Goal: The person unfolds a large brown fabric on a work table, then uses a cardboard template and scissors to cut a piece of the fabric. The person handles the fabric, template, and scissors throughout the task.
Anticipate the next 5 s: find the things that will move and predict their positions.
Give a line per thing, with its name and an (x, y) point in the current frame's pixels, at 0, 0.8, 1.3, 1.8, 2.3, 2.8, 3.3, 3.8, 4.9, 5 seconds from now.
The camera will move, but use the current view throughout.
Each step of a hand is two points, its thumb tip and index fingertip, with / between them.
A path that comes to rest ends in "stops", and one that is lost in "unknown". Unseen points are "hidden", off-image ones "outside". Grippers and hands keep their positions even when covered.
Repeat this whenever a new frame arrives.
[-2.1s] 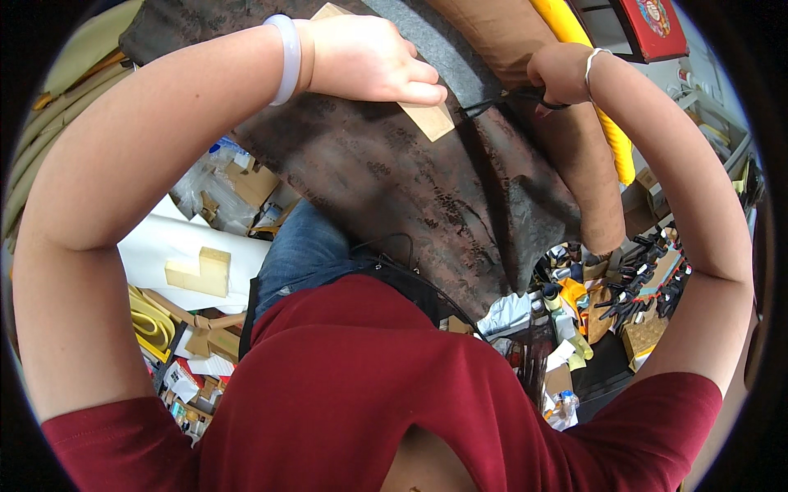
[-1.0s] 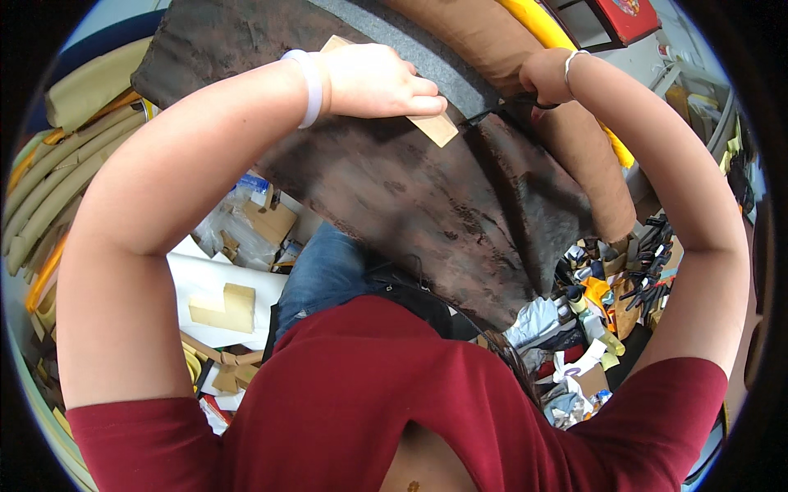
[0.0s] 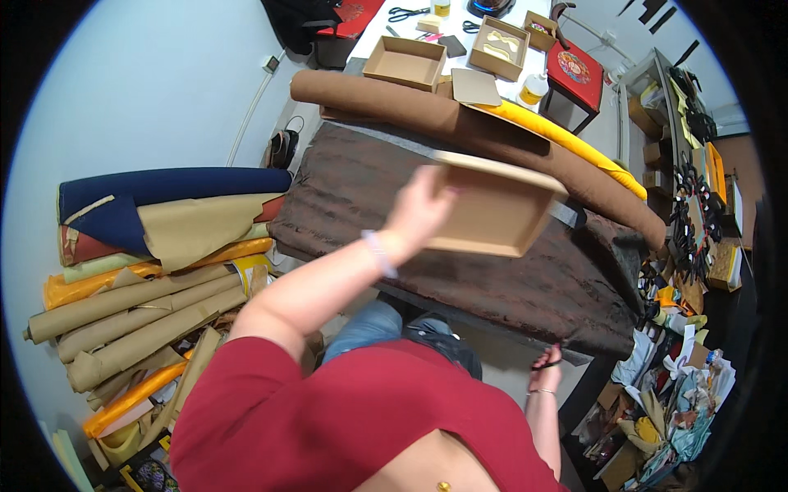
black-handled fabric scissors: (554, 357) (411, 324) (309, 252) (303, 188) (287, 159) (298, 147) (306, 149) (313, 151) (320, 155) (320, 155)
shallow cardboard box lid: (490, 207) (339, 54) (402, 53) (388, 52) stops
dark brown patterned fabric: (449, 258) (449, 258) (449, 258) (449, 258) (356, 230) (350, 223) stops
left hand: (448, 195)/(442, 178) (318, 56)/(325, 57) (388, 50)/(392, 55) (331, 137)/(344, 128) (336, 140)/(337, 143) stops
right hand: (558, 343)/(549, 351) (399, 323)/(391, 324) (299, 245)/(295, 246) (285, 182)/(281, 187) (269, 150)/(269, 151) (282, 139)/(283, 138) (292, 138)/(292, 137) (301, 135)/(301, 138) (308, 139)/(307, 142) (309, 139)/(307, 142)

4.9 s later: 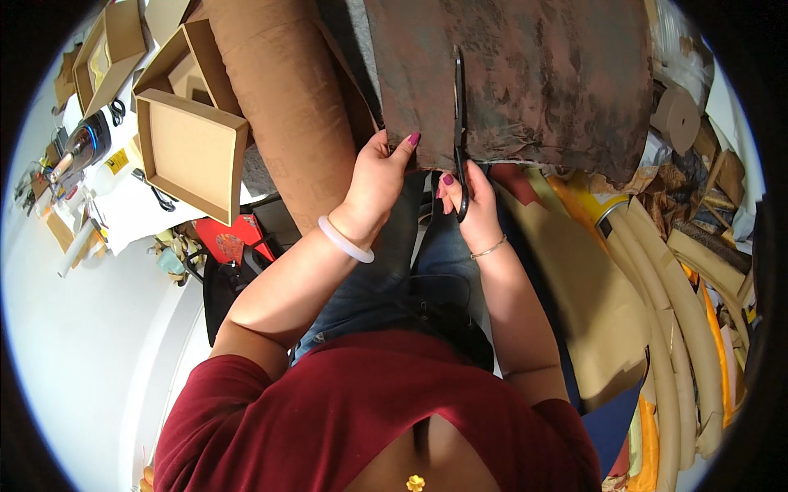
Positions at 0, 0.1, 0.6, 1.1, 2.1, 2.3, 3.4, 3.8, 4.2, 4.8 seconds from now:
black-handled fabric scissors: (459, 138) (460, 138) (463, 127) (465, 117) (460, 90) (462, 88) (462, 68) (459, 47) (457, 44) (454, 23)
dark brown patterned fabric: (511, 76) (509, 75) (511, 43) (507, 10) outside outside outside outside outside outside
right hand: (441, 175)/(445, 176) (440, 174)/(445, 176) (445, 163)/(448, 171) (445, 150)/(449, 158) (440, 127)/(443, 136) (443, 126)/(446, 132) (446, 98)/(448, 113) (444, 77)/(446, 94) (440, 73)/(444, 90) (432, 49)/(444, 70)

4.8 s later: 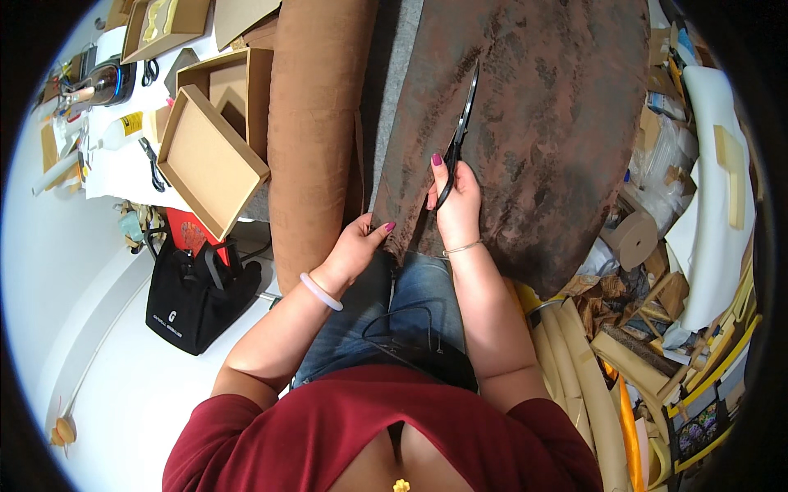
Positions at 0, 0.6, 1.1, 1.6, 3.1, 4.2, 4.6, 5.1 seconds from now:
black-handled fabric scissors: (459, 138) (465, 122) (463, 122) (469, 103) (474, 77) (477, 89) (481, 77) (482, 68)
dark brown patterned fabric: (523, 123) (526, 109) (527, 102) (529, 88) (538, 76) stops
left hand: (392, 223)/(400, 218) (394, 227)/(400, 221) (394, 227)/(400, 221) (393, 224)/(389, 219) (395, 232)/(394, 236) stops
right hand: (433, 156)/(435, 173) (439, 139)/(440, 156) (441, 141)/(438, 156) (447, 126)/(445, 146) (451, 94)/(450, 116) (455, 108)/(453, 128) (460, 95)/(458, 117) (462, 83)/(461, 107)

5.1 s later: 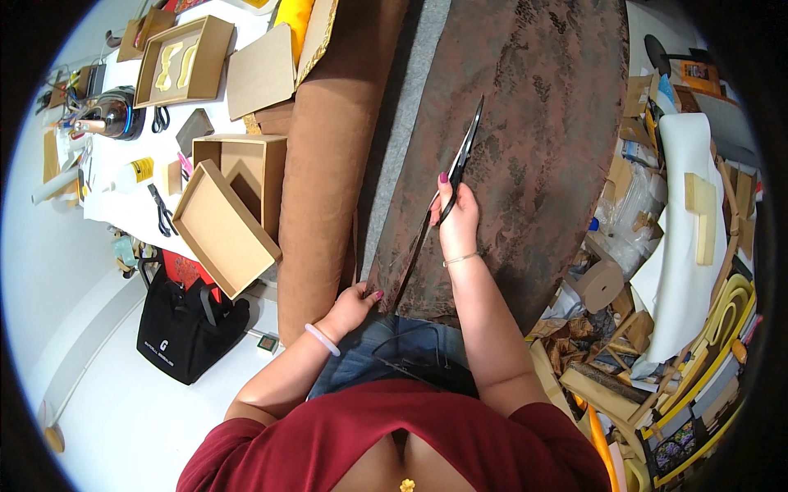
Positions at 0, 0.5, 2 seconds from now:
black-handled fabric scissors: (462, 160) (465, 148) (477, 109)
dark brown patterned fabric: (515, 148) (516, 147) (517, 113)
right hand: (443, 176)/(440, 195) (446, 161)/(444, 181) (457, 118)/(457, 144)

